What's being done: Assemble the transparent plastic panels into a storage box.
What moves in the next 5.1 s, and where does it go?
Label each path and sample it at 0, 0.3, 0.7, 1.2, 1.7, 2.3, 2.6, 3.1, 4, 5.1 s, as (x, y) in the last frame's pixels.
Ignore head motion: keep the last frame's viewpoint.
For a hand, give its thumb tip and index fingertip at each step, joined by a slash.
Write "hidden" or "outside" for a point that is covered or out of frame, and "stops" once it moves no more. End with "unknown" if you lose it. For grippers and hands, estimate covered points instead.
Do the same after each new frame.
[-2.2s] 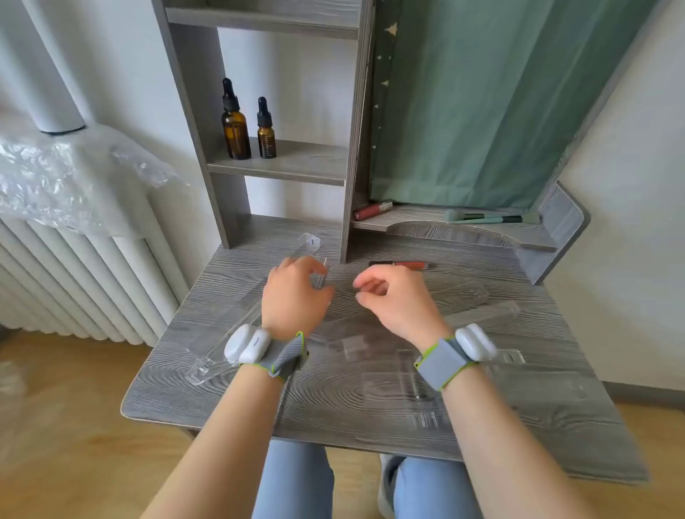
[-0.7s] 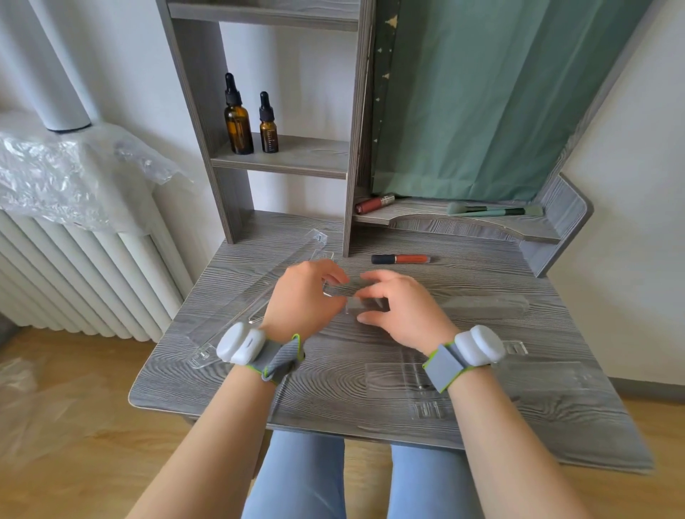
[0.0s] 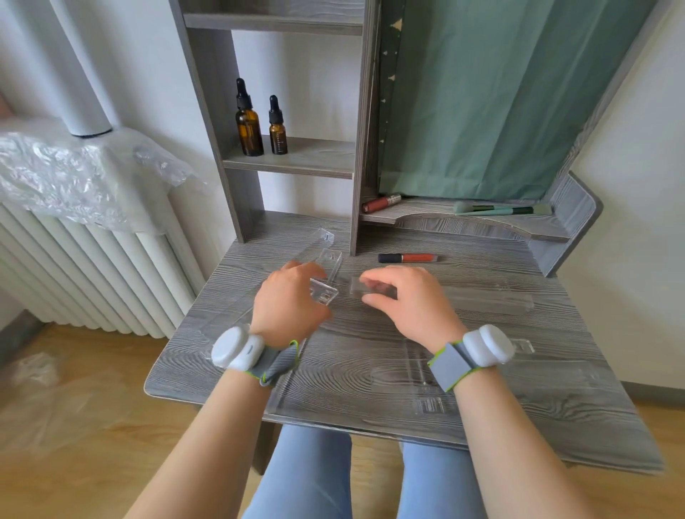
clear plastic side panel with slots: (294, 342) (281, 325) (323, 298) (362, 303) (356, 310) (354, 302) (354, 298) (355, 284) (336, 276) (333, 289)
long clear plastic shelf tray: (441, 295) (463, 298) (477, 258) (503, 256) (512, 262) (518, 248) (520, 244) (529, 256) (510, 255) (514, 275)
left hand: (327, 307)/(326, 276) (311, 259)/(309, 264) (347, 206)/(347, 212) (387, 204)/(393, 206) (375, 228)/(390, 228) (368, 217)/(387, 211) (367, 213)/(382, 213) (392, 204)/(395, 173) (370, 213)/(372, 193) (366, 212)/(376, 192)
right hand: (363, 296)/(359, 280) (377, 281)/(372, 268) (398, 235)/(393, 221) (423, 222)/(414, 214) (421, 242)/(403, 222) (420, 236)/(397, 213) (420, 236)/(395, 217) (436, 221)/(420, 201) (406, 211)/(400, 207) (405, 235)/(406, 191)

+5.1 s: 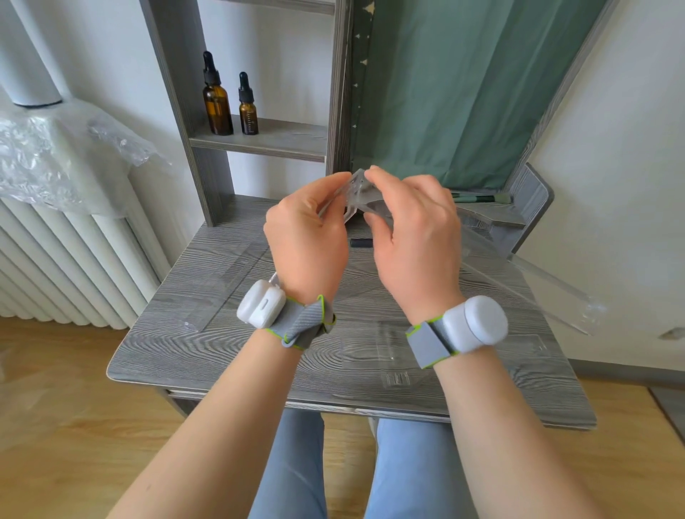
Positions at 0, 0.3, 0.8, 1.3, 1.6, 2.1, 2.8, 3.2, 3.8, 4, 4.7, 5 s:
clear plastic side panel with slots: (305, 268) (310, 268) (317, 275) (318, 279) (318, 281) (315, 279) (278, 264) (240, 276) (181, 293) (183, 287) (190, 293) (226, 295)
clear plastic side panel with slots: (393, 354) (393, 354) (393, 354) (393, 354) (393, 354) (393, 354) (393, 354) (393, 354) (393, 354) (393, 354) (393, 354) (410, 352)
long clear plastic shelf tray: (474, 254) (470, 254) (470, 256) (470, 257) (469, 258) (464, 253) (413, 208) (368, 196) (313, 202) (312, 202) (315, 214) (348, 229)
left hand: (338, 192)/(347, 172) (343, 183)/(349, 167) (337, 196)/(351, 193) (337, 201)/(346, 181) (336, 205)/(354, 183) (338, 205)/(347, 178) (289, 173)/(297, 156) (287, 206)/(296, 160) (306, 213)/(328, 199) (306, 207)/(329, 192) (312, 222)/(334, 203) (351, 233)/(372, 221)
right hand: (375, 215)/(376, 172) (373, 212)/(370, 179) (371, 212)/(371, 189) (371, 216)/(372, 200) (371, 220)/(375, 204) (369, 222)/(371, 203) (377, 217)/(368, 166) (391, 213)/(404, 188) (417, 225)/(459, 171) (386, 264)/(373, 241) (373, 278)/(380, 272) (382, 340)/(386, 308)

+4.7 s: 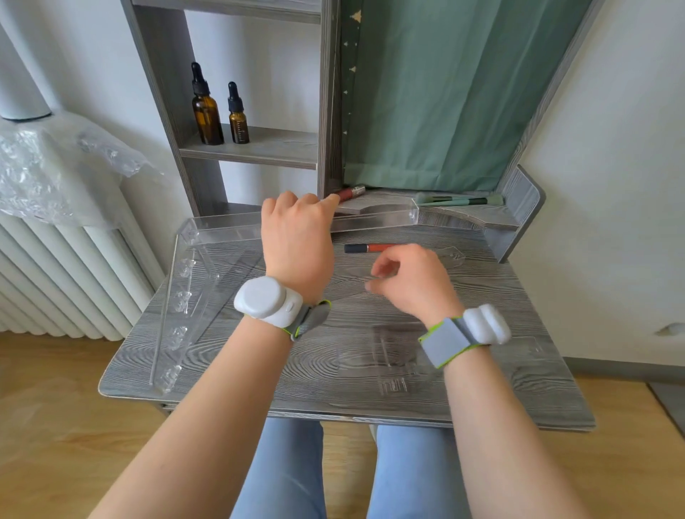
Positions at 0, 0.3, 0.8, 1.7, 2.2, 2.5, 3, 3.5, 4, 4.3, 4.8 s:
clear plastic side panel with slots: (182, 305) (218, 306) (218, 317) (205, 309) (205, 301) (212, 302) (239, 303) (249, 297) (250, 296) (247, 295) (247, 289)
clear plastic side panel with slots: (392, 358) (406, 358) (403, 341) (426, 265) (425, 258) (428, 268) (428, 270) (429, 253) (441, 256) (443, 255) (442, 277)
long clear plastic shelf tray: (306, 222) (340, 235) (342, 247) (316, 227) (312, 214) (316, 219) (331, 223) (338, 217) (334, 212) (332, 214) (333, 227)
long clear plastic shelf tray: (446, 350) (446, 350) (450, 336) (411, 325) (432, 343) stops
orange-red lip gloss with black cap: (372, 247) (372, 247) (372, 247) (379, 243) (407, 235) stops
left hand: (303, 230)/(325, 210) (343, 240)/(364, 226) (341, 255)/(363, 237) (316, 235)/(340, 211) (305, 221)/(331, 192) (312, 223)/(336, 193) (365, 222)/(368, 188) (413, 206)/(403, 179) (409, 195)/(399, 167) (408, 199)/(399, 173) (418, 225)/(410, 200)
right hand: (367, 284)/(374, 277) (377, 346)/(381, 314) (392, 320)/(387, 313) (448, 223)/(450, 192) (422, 199)/(414, 215) (418, 214)/(412, 227) (426, 223)/(406, 225) (429, 227)/(422, 223) (440, 210)/(412, 212) (438, 210)/(416, 210) (437, 235)/(417, 245)

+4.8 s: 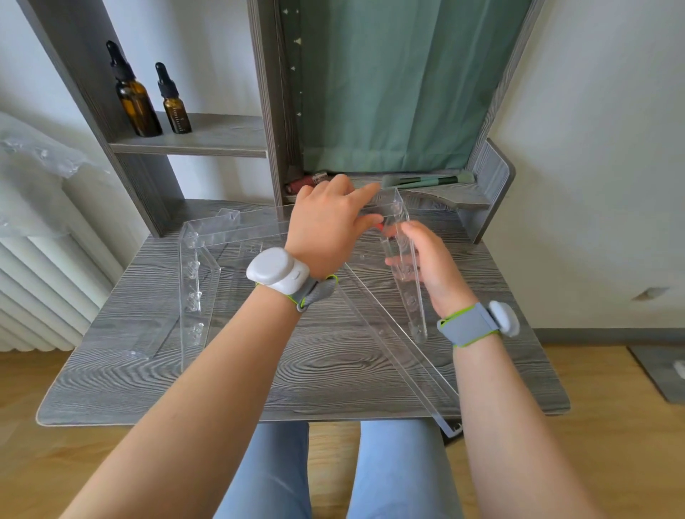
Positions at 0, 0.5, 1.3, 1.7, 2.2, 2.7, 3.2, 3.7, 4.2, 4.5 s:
clear plastic side panel with slots: (407, 268) (401, 282) (405, 278) (407, 288) (407, 286) (403, 284) stops
long clear plastic shelf tray: hidden hidden hidden hidden hidden hidden hidden (345, 244) (409, 210) (436, 188)
left hand: (379, 213)/(371, 185) (386, 225)/(380, 195) (382, 222)/(381, 193) (379, 230)/(380, 202) (382, 229)/(383, 203) (376, 231)/(379, 204) (377, 230)/(379, 202) (379, 230)/(381, 201) (380, 233)/(373, 188) (383, 230)/(366, 161)
right hand: (401, 221)/(382, 233) (415, 212)/(385, 239) (406, 211)/(388, 239) (401, 219)/(385, 249) (400, 215)/(391, 237) (389, 211)/(382, 235) (431, 237)/(417, 218) (400, 246)/(392, 243) (458, 213)/(440, 214) (472, 181)/(460, 178)

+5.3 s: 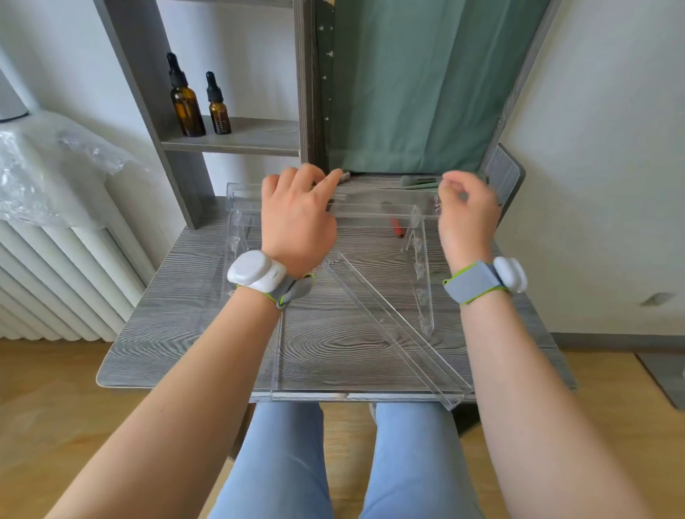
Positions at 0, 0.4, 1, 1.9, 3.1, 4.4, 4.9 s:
long clear plastic shelf tray: (326, 211) (326, 211) (323, 215) (323, 213) (321, 215) (339, 212) (341, 210)
long clear plastic shelf tray: (334, 197) (324, 226) (322, 236) (322, 228) (321, 231) (339, 230) (340, 229)
long clear plastic shelf tray: hidden hidden hidden hidden hidden (200, 267) (177, 239)
left hand: (317, 214)/(333, 172) (378, 231)/(402, 213) (376, 242)/(404, 227) (375, 248)/(402, 230) (260, 215)/(257, 187) (235, 254)/(229, 246) (199, 236)/(192, 222)
right hand: (445, 186)/(438, 179) (422, 198)/(416, 204) (427, 229)/(421, 218) (427, 231)/(419, 228) (310, 215)/(301, 205) (304, 233)/(292, 226) (303, 221)/(292, 213)

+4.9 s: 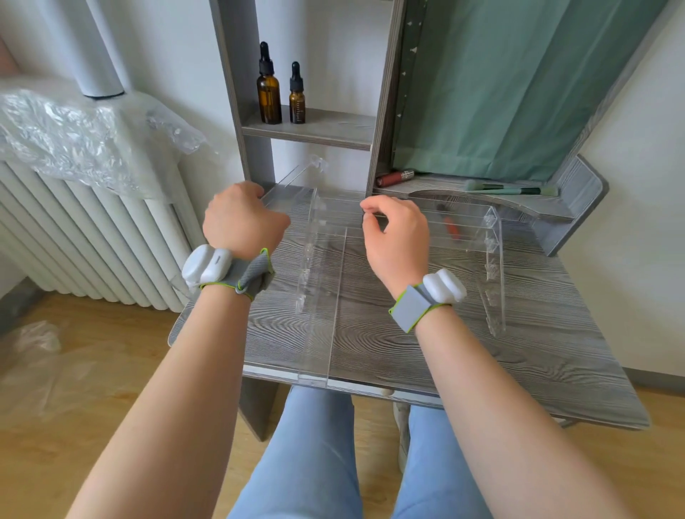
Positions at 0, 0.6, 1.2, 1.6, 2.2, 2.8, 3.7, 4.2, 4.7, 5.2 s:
clear plastic side panel with slots: (308, 259) (311, 256) (313, 252) (313, 252) (313, 252) (315, 251) (311, 248) (311, 244) (310, 244) (314, 235)
long clear plastic shelf tray: (257, 219) (351, 192) (424, 238) (411, 239) (406, 245) (402, 245) (398, 247) (397, 244) (395, 245) (401, 239)
left hand: (271, 219)/(266, 205) (360, 203)/(373, 180) (436, 248)/(460, 222) (436, 252)/(470, 224) (438, 261)/(463, 248) (425, 260)/(459, 249) (418, 261)/(454, 249) (413, 262)/(449, 249) (415, 268)/(447, 253) (399, 232)/(401, 212)
right hand: (371, 215)/(361, 206) (468, 182)/(445, 182) (526, 240)/(524, 219) (520, 253)/(505, 232) (516, 241)/(506, 269) (512, 243)/(495, 269) (501, 250)/(493, 248) (496, 254)/(489, 256) (492, 254)/(489, 256) (470, 225)/(477, 211)

